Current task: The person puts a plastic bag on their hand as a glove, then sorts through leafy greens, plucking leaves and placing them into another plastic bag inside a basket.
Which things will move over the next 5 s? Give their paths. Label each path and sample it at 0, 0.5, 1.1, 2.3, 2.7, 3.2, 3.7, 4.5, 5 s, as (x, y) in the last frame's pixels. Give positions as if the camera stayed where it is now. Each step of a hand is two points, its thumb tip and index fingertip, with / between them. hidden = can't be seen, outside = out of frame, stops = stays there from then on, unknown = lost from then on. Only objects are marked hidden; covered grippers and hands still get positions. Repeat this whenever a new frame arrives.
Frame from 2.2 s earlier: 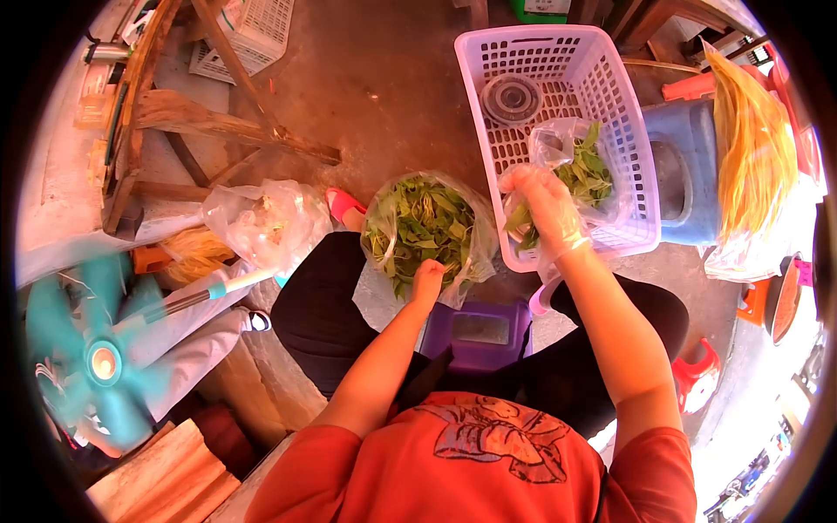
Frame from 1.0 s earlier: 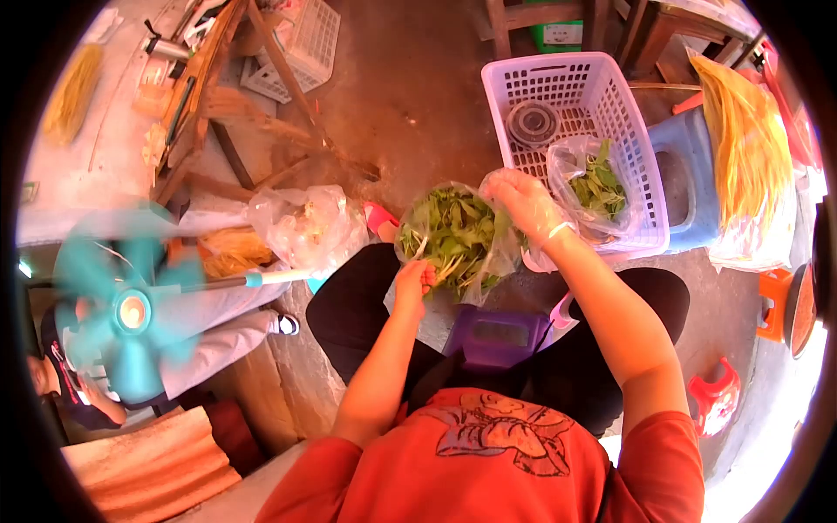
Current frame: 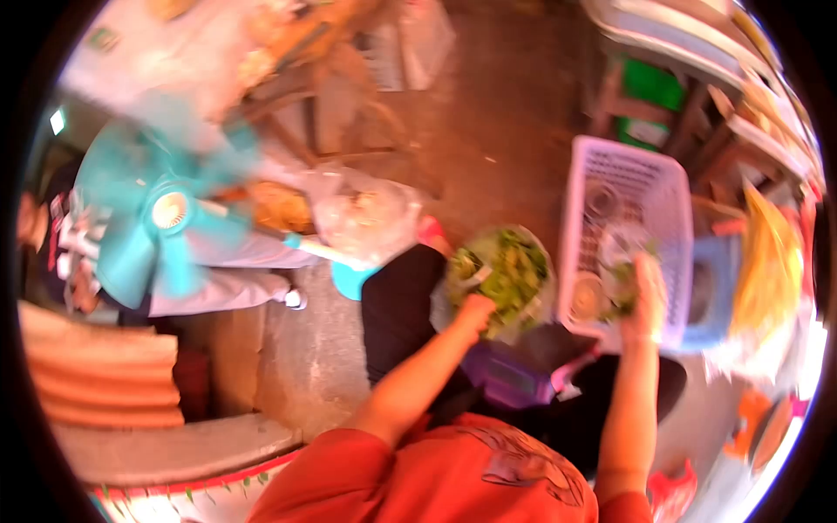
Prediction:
bunch of plucked green leaves: (624, 293) (598, 257) (601, 259) (528, 294) (533, 303) (547, 303) (558, 303) (539, 317) (562, 291)
leafy green sprig: hidden (505, 300) (486, 257) (499, 284) (504, 272) (513, 305) (531, 278) (528, 299) (528, 312)
left hand: (494, 302)/(491, 305) (506, 321)/(495, 313) (495, 283)/(493, 278) (482, 286)/(488, 290) (490, 288)/(490, 295) (502, 291)/(501, 299) (525, 286)/(524, 292) (523, 307)/(519, 312) (516, 310)/(512, 314)
right hand: (638, 263)/(633, 257) (617, 231)/(605, 231) (615, 230)/(608, 235) (526, 281)/(528, 265) (540, 291)/(536, 284) (533, 313)/(522, 299) (577, 281)/(575, 275) (551, 302)/(545, 289) (566, 280)/(563, 276)

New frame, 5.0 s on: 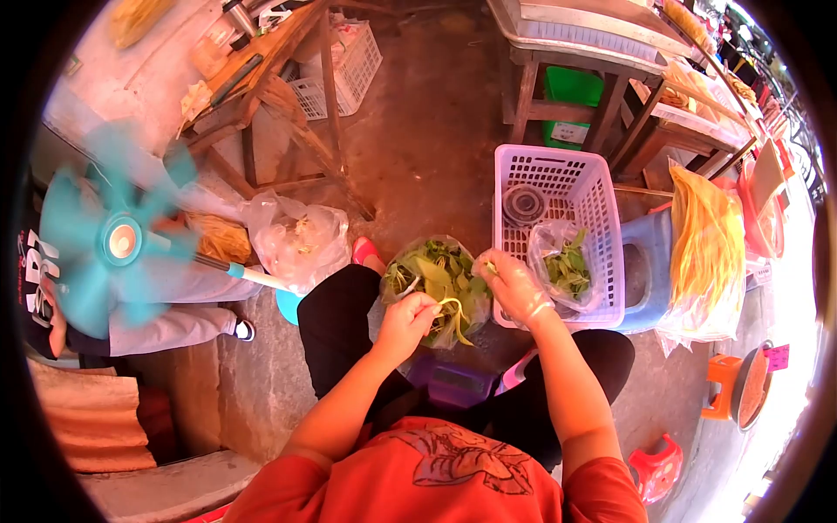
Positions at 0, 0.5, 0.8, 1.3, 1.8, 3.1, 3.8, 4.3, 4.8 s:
bunch of plucked green leaves: (480, 285) (477, 328) (479, 300) (458, 301) (502, 251) (444, 316) (456, 299) (456, 319) (460, 300)
leafy green sprig: (450, 309) (446, 309) (447, 302) (442, 275) hidden hidden hidden hidden hidden
leafy green sprig: hidden hidden hidden hidden hidden (436, 264) (427, 287) (426, 290) (425, 282)
left hand: (437, 308)/(435, 312) (437, 301)/(438, 306) (432, 293)/(432, 299) (435, 288)/(434, 294) (328, 239)/(328, 240) (440, 284)/(430, 284) (423, 296)/(421, 305) (404, 279)/(411, 293) (410, 279)/(415, 291)
right hand: (482, 274)/(479, 272) (459, 294)/(463, 285) (468, 273)/(469, 273) (462, 285)/(464, 275) (509, 241)/(509, 242) (444, 288)/(446, 275) (466, 278)/(456, 262) (446, 291)/(439, 282) (464, 272)/(463, 265)

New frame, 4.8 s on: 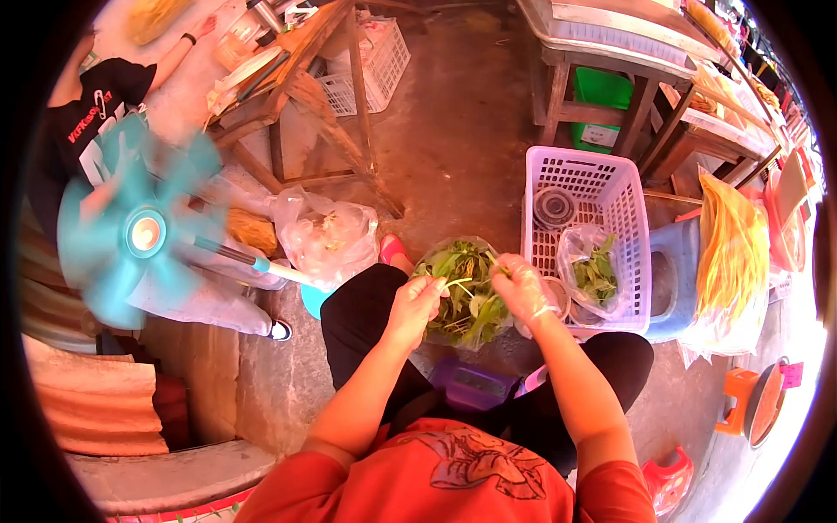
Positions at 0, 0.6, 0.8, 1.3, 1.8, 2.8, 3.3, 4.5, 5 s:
bunch of plucked green leaves: (489, 303) (480, 320) (483, 318) (503, 305) (498, 330) (548, 264) (548, 264) (535, 293) (514, 306)
leafy green sprig: (455, 285) (458, 278) (466, 286) (475, 324) (472, 320) hidden hidden hidden hidden
leafy green sprig: hidden hidden hidden hidden hidden hidden (459, 304) (471, 266) (496, 289)
left hand: (441, 281)/(445, 294) (444, 276)/(449, 289) (455, 285)/(459, 297) (470, 318)/(466, 330) (464, 313)/(463, 318) (441, 280)/(441, 277) (466, 324)/(464, 321) (466, 286)/(464, 291) (480, 296)/(477, 301)
right hand: (494, 276)/(493, 269) (476, 289)/(474, 289) (484, 293)/(488, 285) (506, 279)/(504, 276) (483, 316)/(482, 305) (557, 235)/(556, 237) (553, 237)/(551, 243) (543, 273)/(547, 262) (528, 289)/(522, 275)

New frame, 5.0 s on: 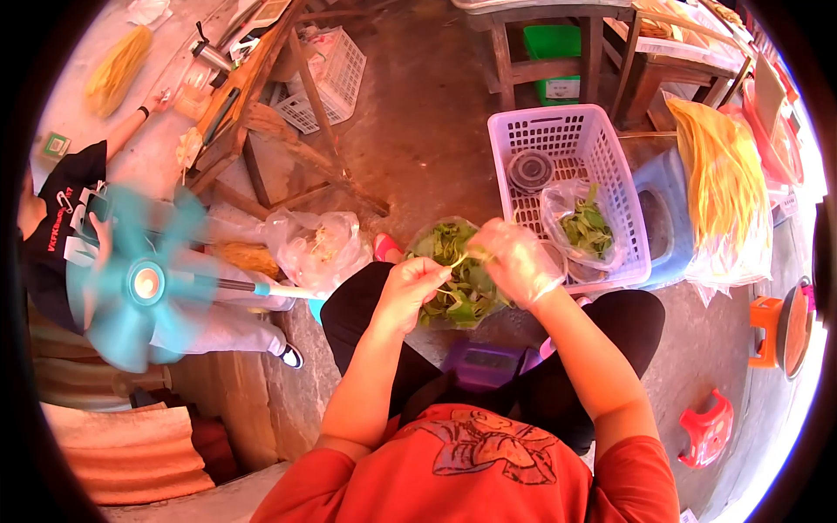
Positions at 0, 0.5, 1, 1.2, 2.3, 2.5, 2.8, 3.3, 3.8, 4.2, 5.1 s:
bunch of plucked green leaves: (479, 275) (471, 305) (497, 258) (497, 250) (485, 242) (458, 269) (458, 282) (480, 270) (468, 278) (529, 219) (487, 249)
leafy green sprig: (458, 261) (441, 265) (317, 231) (315, 226) hidden hidden hidden hidden hidden hidden hidden
leafy green sprig: hidden hidden hidden hidden (432, 266) (430, 255) (443, 270) (467, 246) (456, 247) (477, 293) (467, 261)
left hand: (445, 271)/(444, 277) (432, 250)/(436, 255) (310, 236)/(315, 239) (325, 232)/(319, 231) (415, 276)/(423, 282) (417, 279)/(426, 283) (429, 273)/(440, 279) (458, 257)/(470, 266) (456, 254)/(453, 250) (456, 268)/(453, 274) (439, 268)/(443, 272)
right hand: (489, 255)/(480, 242) (451, 287)/(459, 273) (499, 225)/(501, 228) (505, 213)/(505, 217) (489, 222)/(491, 217) (459, 262)/(456, 245) (466, 269)/(459, 256) (485, 241)/(486, 227) (477, 257)/(469, 239) (536, 202)/(536, 193) (498, 246)/(498, 229)

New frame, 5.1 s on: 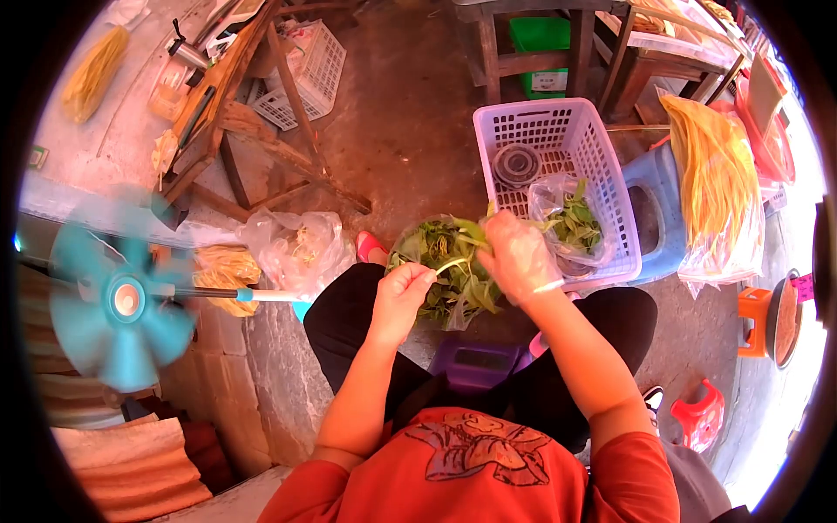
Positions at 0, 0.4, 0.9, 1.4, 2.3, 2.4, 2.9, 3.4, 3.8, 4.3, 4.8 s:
bunch of plucked green leaves: (479, 254) (469, 287) (490, 241) (462, 297) (482, 210) (495, 199) (579, 196) (564, 218) (566, 222) (565, 211) (560, 226)
leafy green sprig: (458, 267) (435, 266) (445, 255) (441, 245) (294, 228) hidden hidden hidden hidden hidden hidden
left hand: (428, 275)/(433, 279) (409, 264)/(416, 270) (419, 266)/(425, 270) (418, 259)/(418, 264) (298, 229)/(295, 229) (386, 247)/(382, 238) (453, 288)/(444, 282) (533, 211)/(524, 194) (538, 192)/(537, 199) (520, 199)/(509, 185) (461, 331)/(467, 317)
right hand: (490, 251)/(490, 232) (455, 256)/(450, 250) (494, 219)/(498, 208) (455, 256)/(445, 258) (503, 178)/(500, 185) (516, 172)/(514, 176) (603, 180)/(600, 183) (569, 208)/(574, 211) (572, 213)/(578, 213) (567, 220)/(571, 202) (525, 260)/(522, 253)

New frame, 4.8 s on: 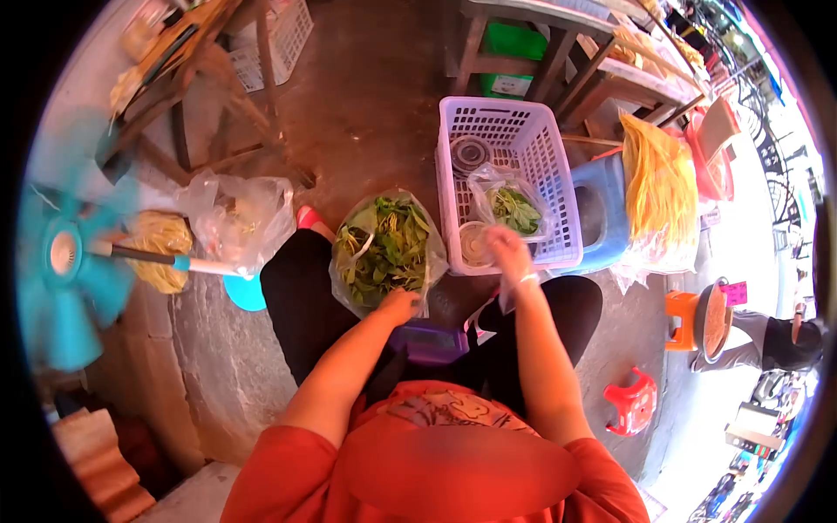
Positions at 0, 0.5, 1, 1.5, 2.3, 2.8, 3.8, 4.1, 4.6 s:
leafy green sprig: hidden hidden hidden hidden (389, 253) (416, 152) (433, 143) (426, 110) (382, 123)
left hand: (412, 307)/(418, 294) (413, 312)/(417, 304) (391, 290)/(394, 285) (411, 283)/(413, 283) (379, 261)/(381, 260) (371, 182)/(378, 168) (406, 171)/(403, 152) (406, 148)/(400, 132) (361, 153)/(368, 144)
right hand: (489, 236)/(485, 230) (463, 269)/(459, 260) (437, 143)/(433, 119) (438, 183)/(432, 182) (423, 167)/(420, 168) (471, 108)/(459, 108) (462, 110)/(457, 112) (427, 159)/(428, 149) (436, 116)/(428, 107)

